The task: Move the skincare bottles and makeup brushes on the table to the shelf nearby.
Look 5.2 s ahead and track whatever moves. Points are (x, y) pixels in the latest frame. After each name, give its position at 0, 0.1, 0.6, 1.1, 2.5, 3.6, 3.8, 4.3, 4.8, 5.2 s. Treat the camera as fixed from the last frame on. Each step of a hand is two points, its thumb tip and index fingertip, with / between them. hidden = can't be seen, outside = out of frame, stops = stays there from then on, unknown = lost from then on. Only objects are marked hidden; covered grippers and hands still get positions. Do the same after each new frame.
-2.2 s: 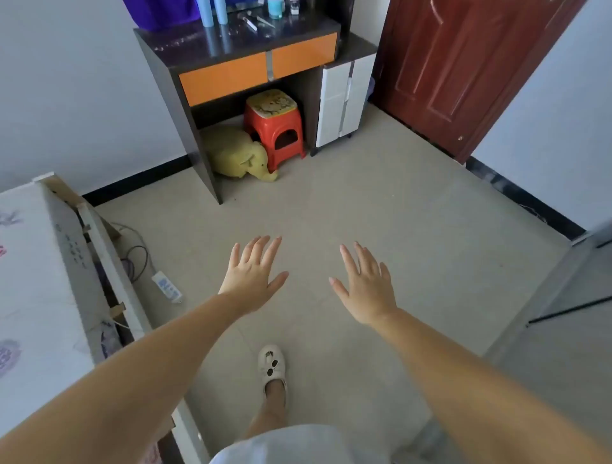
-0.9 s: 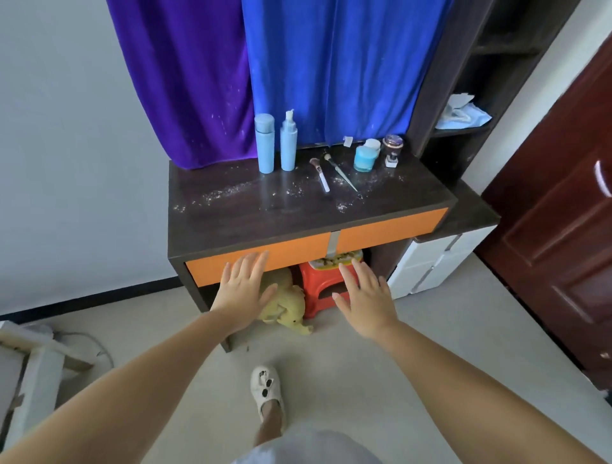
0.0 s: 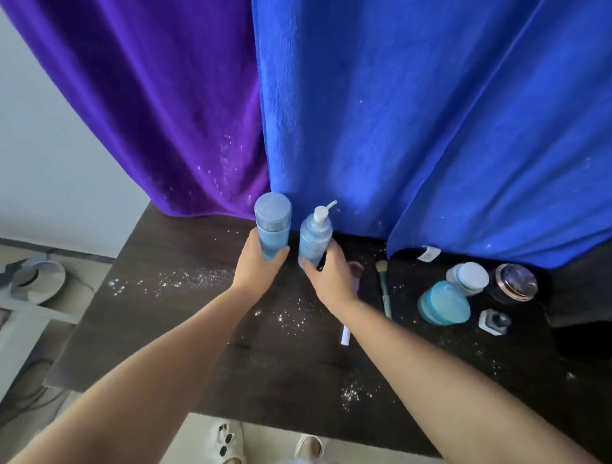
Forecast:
light blue capped bottle: (274, 225) (271, 225) (310, 257) outside outside hidden hidden outside stops
light blue pump bottle: (316, 235) (313, 235) (382, 267) outside outside hidden hidden outside stops
teal oval jar: (444, 304) (444, 304) (444, 304) (444, 304) hidden (448, 301) (450, 304) outside outside outside
small square bottle with black cap: (494, 321) (494, 321) (494, 321) (494, 321) hidden (490, 322) (501, 327) outside outside outside
left hand: (286, 249)/(271, 233) (288, 247)/(273, 231) (331, 290)/(313, 259) outside outside (470, 322)/(443, 273) (464, 325)/(451, 277) outside outside outside
right hand: (301, 260)/(318, 240) (298, 258)/(314, 242) (358, 298)/(373, 278) outside outside (482, 328)/(491, 312) (492, 331)/(498, 318) outside outside outside

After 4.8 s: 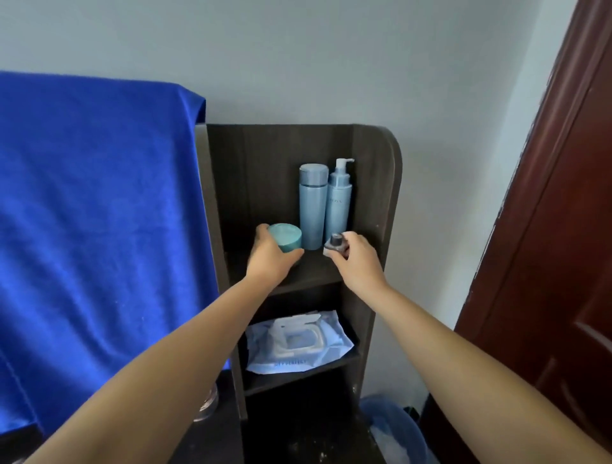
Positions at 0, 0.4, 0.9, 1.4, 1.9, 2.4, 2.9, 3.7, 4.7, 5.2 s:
white-handled makeup brush: outside outside outside outside (38, 425) (260, 275) (239, 254) (241, 275) stops
green-handled makeup brush: outside outside outside outside (82, 426) (291, 277) (270, 271) (274, 281) stops
white jar with blue band: (148, 414) (148, 414) (148, 414) (148, 414) (148, 414) (148, 414) (149, 414) (151, 413) (175, 315) (304, 260)
clear jar with rose-gold lid: (206, 404) (206, 404) (206, 404) (206, 404) (206, 404) (206, 404) (206, 404) (199, 398) (253, 355) (333, 256)
left hand: (303, 249)/(271, 225) (305, 242)/(274, 224) (122, 376)/(119, 367) outside (25, 463)/outside (258, 294)/(261, 271) (245, 278)/(249, 270) (160, 423)/(134, 402) (197, 336)/(170, 284) (317, 263)/(296, 242)
right hand: (325, 249)/(336, 244) (326, 248)/(336, 239) (197, 354)/(198, 347) outside (79, 432)/(89, 416) (287, 278)/(286, 261) (270, 261)/(269, 249) (187, 418)/(211, 378) (242, 395)/(249, 317) (319, 264)/(337, 240)

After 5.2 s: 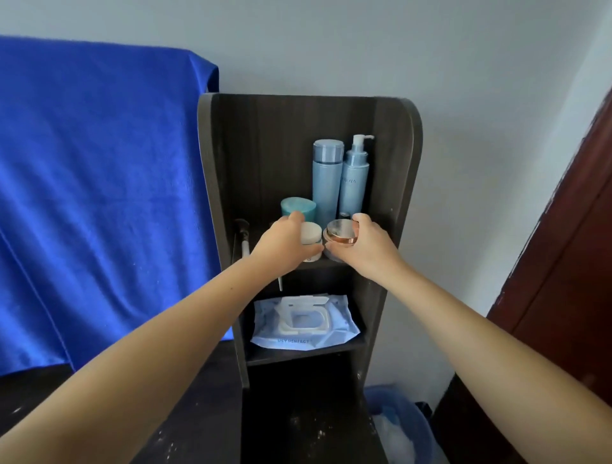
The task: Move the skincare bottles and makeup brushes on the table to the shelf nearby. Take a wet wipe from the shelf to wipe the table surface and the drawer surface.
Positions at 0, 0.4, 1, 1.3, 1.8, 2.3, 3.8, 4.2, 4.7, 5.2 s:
white wet wipe: hidden hidden hidden (297, 316) (307, 302) (313, 310) outside outside (166, 453) (210, 420)
left hand: (322, 244)/(304, 220) (299, 230)/(293, 221) (280, 313)/(279, 323) (276, 317)/(281, 332) (272, 319)/(281, 327) (291, 315)/(288, 323) outside outside outside outside
right hand: (323, 244)/(348, 222) (352, 244)/(354, 224) (307, 320)/(304, 324) (303, 317)/(306, 324) (320, 286)/(316, 285) (332, 298)/(328, 303) (216, 395)/(217, 392) outside (153, 435)/(181, 405) (194, 398)/(219, 376)

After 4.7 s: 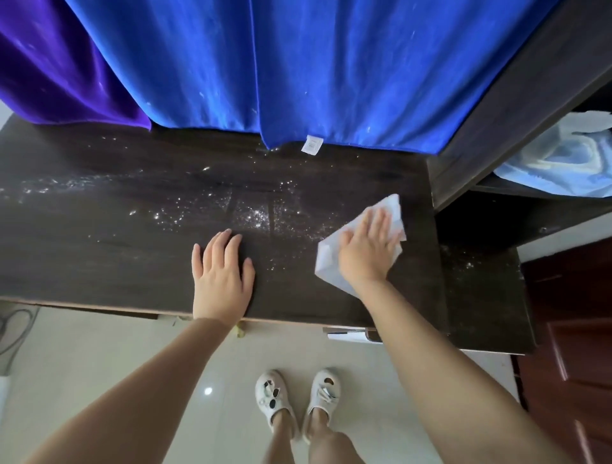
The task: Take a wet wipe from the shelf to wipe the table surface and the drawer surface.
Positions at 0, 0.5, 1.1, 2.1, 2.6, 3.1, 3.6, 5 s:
white wet wipe: (361, 247) (396, 230) (392, 210) (336, 194) (379, 279) (400, 317) (292, 286) (185, 219)
left hand: (245, 258)/(234, 241) (239, 256)/(231, 245) (240, 256)/(232, 249) (238, 259)/(231, 249) (238, 258)/(232, 248) (239, 259)/(231, 248) (200, 255)/(204, 238) (73, 240)/(80, 228)
right hand: (350, 229)/(372, 209) (385, 206)/(404, 191) (389, 189)/(410, 175) (325, 181)/(319, 161) (360, 276)/(342, 251) (391, 314)/(379, 283) (282, 275)/(302, 251) (175, 202)/(194, 175)

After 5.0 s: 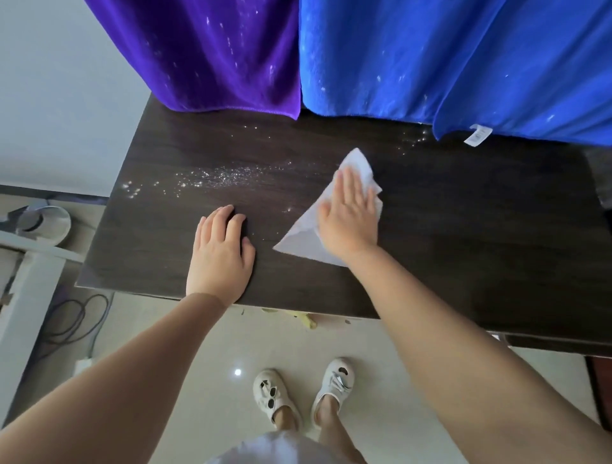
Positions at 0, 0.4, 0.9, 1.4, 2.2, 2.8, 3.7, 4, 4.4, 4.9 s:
white wet wipe: (335, 215) (466, 214) (377, 208) (348, 173) (404, 215) (423, 271) (334, 268) (116, 250) (318, 251) (361, 223)
left hand: (243, 238)/(237, 224) (244, 237)/(237, 223) (243, 237)/(236, 223) (243, 237)/(236, 222) (244, 236)/(236, 224) (244, 234)/(236, 224) (110, 223)/(114, 202) (74, 208)/(116, 211) (96, 212)/(114, 207) (108, 213)/(115, 214)
right hand: (329, 197)/(344, 168) (469, 190)/(489, 176) (375, 183)/(377, 157) (345, 150)/(354, 125) (395, 190)/(402, 163) (413, 249)/(409, 227) (334, 244)/(373, 236) (84, 247)/(109, 212) (317, 227)/(353, 221) (355, 192)/(384, 182)

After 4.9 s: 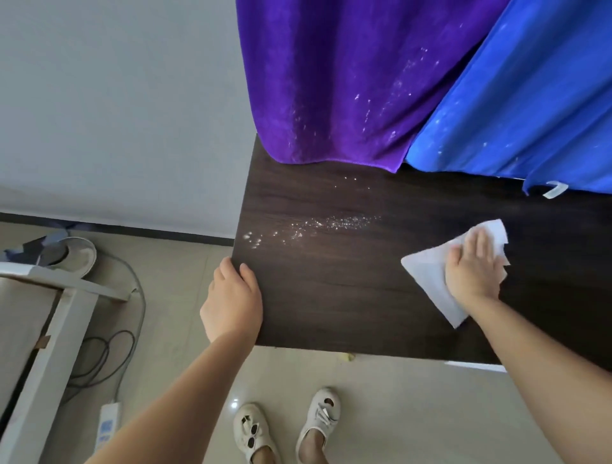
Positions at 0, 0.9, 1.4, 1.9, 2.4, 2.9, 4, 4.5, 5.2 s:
white wet wipe: (457, 268) (296, 213) (405, 219) (274, 241) (251, 250) (272, 214) (468, 314) (382, 319) outside
left hand: (238, 265)/(231, 263) (238, 265)/(230, 267) (240, 263)/(235, 269) (238, 266)/(235, 267) (216, 269)/(212, 248) (181, 274)/(224, 267) (247, 288)/(225, 264) (247, 288)/(226, 268) outside
right hand: (456, 241)/(475, 230) (287, 201)/(288, 171) (399, 202)/(421, 186) (257, 235)/(243, 205) (234, 255)/(224, 220) (258, 206)/(268, 178) (463, 291)/(469, 271) (374, 325)/(363, 297) outside

